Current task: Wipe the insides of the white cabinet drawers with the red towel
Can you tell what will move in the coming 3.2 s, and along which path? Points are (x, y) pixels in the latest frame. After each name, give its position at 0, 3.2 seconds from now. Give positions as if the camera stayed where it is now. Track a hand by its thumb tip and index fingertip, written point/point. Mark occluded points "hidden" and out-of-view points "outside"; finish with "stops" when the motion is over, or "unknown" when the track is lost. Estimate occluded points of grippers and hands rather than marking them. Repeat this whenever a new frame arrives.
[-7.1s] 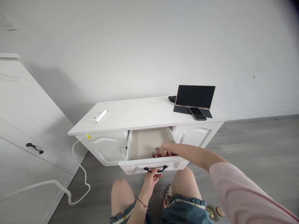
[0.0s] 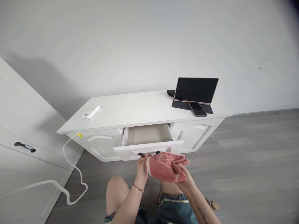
white drawer with black handle: (149, 149) (149, 133)
left hand: (148, 155)/(148, 156) (146, 146)/(145, 144)

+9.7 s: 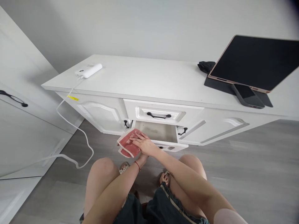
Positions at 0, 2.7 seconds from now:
red towel: (131, 143) (166, 150)
left hand: (148, 141)/(149, 137) (152, 147)/(149, 147)
right hand: (139, 146)/(132, 144) (159, 147)/(159, 149)

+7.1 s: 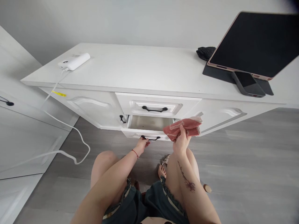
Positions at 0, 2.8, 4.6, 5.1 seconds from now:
red towel: (183, 129) (177, 150) (177, 171) (181, 177)
white drawer with black handle: (156, 106) (156, 106) (157, 105) (156, 127)
white drawer with black handle: (150, 134) (151, 122) (151, 122) hidden
left hand: (148, 139)/(146, 138) (118, 164)/(123, 158) (148, 107)/(146, 108) (146, 130)/(143, 132)
right hand: (181, 126)/(184, 123) (185, 147)/(182, 144) (184, 164)/(175, 160) (197, 176)/(181, 164)

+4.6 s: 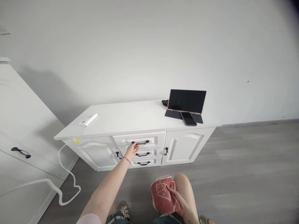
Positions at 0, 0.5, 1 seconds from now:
red towel: (164, 195) (162, 194) (162, 188)
white drawer with black handle: (141, 141) (140, 156) (135, 172)
left hand: (137, 142)/(135, 143) (136, 160)/(134, 162) (134, 177)/(131, 182)
right hand: (167, 186)/(163, 185) (169, 189)/(163, 185) (167, 175)/(165, 172)

